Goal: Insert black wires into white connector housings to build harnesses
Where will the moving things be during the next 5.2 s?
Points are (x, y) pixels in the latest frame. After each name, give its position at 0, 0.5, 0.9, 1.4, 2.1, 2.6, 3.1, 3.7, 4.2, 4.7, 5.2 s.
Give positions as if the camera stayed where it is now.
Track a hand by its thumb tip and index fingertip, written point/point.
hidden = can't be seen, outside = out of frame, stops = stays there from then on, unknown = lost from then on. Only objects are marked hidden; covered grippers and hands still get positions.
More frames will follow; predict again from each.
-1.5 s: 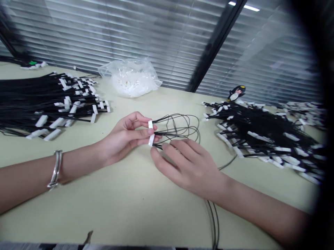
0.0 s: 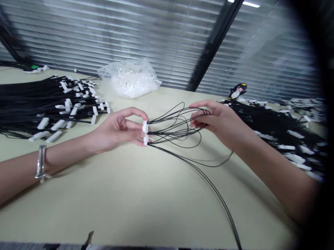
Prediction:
looped black wire harness with white connectors: (163, 133) (162, 131) (161, 133) (160, 137) (160, 138) (160, 137) (162, 136) (163, 135) (162, 137) (161, 141) (161, 143)
left hand: (146, 135)/(147, 122) (145, 132)/(146, 120) (147, 133)/(147, 122) (149, 139)/(150, 128) (149, 140)/(152, 130) (148, 142)/(152, 133) (149, 139)/(150, 130) (149, 139)/(148, 132) (148, 139)/(147, 130) (152, 143)/(150, 133) (151, 145)/(151, 133)
right hand: (194, 116)/(190, 108) (208, 122)/(199, 103) (201, 127)/(194, 127) (166, 149)/(163, 152) (167, 150)/(167, 154) (165, 153)/(158, 152) (205, 104)/(196, 108) (259, 81)/(257, 73) (167, 152)/(164, 155) (169, 149)/(168, 149) (172, 151)/(170, 155)

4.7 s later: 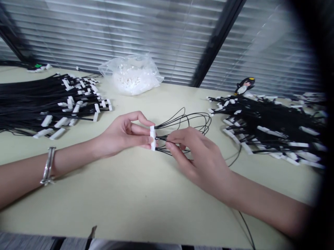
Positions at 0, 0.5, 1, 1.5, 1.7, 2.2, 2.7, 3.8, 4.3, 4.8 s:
looped black wire harness with white connectors: (163, 138) (163, 140) (163, 141) (162, 142) (162, 144) (162, 143) (163, 142) (165, 132) (164, 130) (163, 128)
left hand: (153, 140)/(152, 129) (153, 141)/(152, 130) (153, 143)/(153, 132) (153, 145)/(154, 135) (153, 147)/(154, 136) (154, 145)/(155, 135) (154, 144)/(153, 134) (150, 133)/(144, 123) (150, 130)/(142, 121) (148, 129)/(141, 119)
right hand: (172, 146)/(170, 145) (174, 147)/(172, 151) (172, 149)/(170, 151) (168, 149)/(168, 153) (168, 148)/(168, 152) (166, 149)/(167, 152) (168, 145)/(172, 138) unknown

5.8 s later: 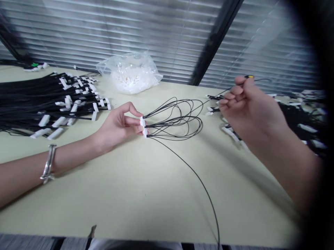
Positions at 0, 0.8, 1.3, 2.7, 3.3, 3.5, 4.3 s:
looped black wire harness with white connectors: (163, 126) (162, 139) (162, 139) (162, 141) stops
left hand: (147, 128)/(139, 118) (154, 138)/(147, 128) (154, 139)/(147, 129) (154, 142)/(149, 132) (154, 142)/(149, 134) stops
right hand: (248, 77)/(236, 81) (174, 144)/(171, 147) (175, 141)/(175, 144) (172, 147)/(172, 149) stops

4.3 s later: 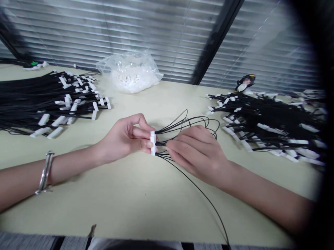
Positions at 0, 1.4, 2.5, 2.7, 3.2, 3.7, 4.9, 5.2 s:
looped black wire harness with white connectors: (162, 142) (163, 144) (163, 122) (164, 128) (164, 134) stops
left hand: (154, 143)/(151, 135) (157, 145)/(152, 137) (148, 128)/(139, 118) (151, 132)/(142, 122) (154, 137)/(146, 127) stops
right hand: (171, 147)/(172, 150) (165, 152)/(165, 153) (243, 80)/(228, 84) (231, 85)/(228, 83) (181, 142)/(179, 145) (182, 141)/(179, 146) (179, 141)/(180, 147) (178, 141)/(178, 147)

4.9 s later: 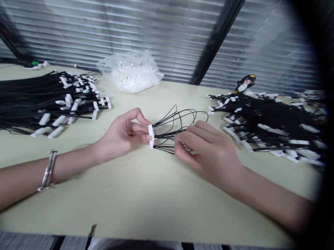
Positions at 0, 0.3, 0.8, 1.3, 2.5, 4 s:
looped black wire harness with white connectors: (164, 135) (165, 135) (165, 136) (164, 138) (166, 143) (167, 138)
left hand: (153, 137)/(146, 128) (153, 137)/(146, 128) (153, 137)/(146, 128) (154, 140)/(148, 132) (156, 148)/(151, 140) (159, 143)/(157, 133)
right hand: (180, 141)/(180, 147) (178, 141)/(179, 147) (177, 142)/(178, 148) (173, 145)/(174, 150) (165, 152)/(163, 155) (165, 149)/(161, 146)

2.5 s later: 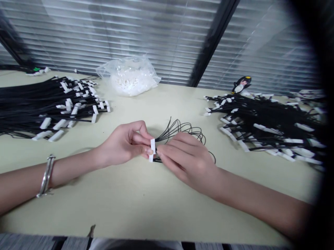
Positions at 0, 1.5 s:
left hand: (153, 149)/(148, 142) (156, 144)/(153, 135)
right hand: (162, 153)/(160, 155) (162, 150)/(158, 147)

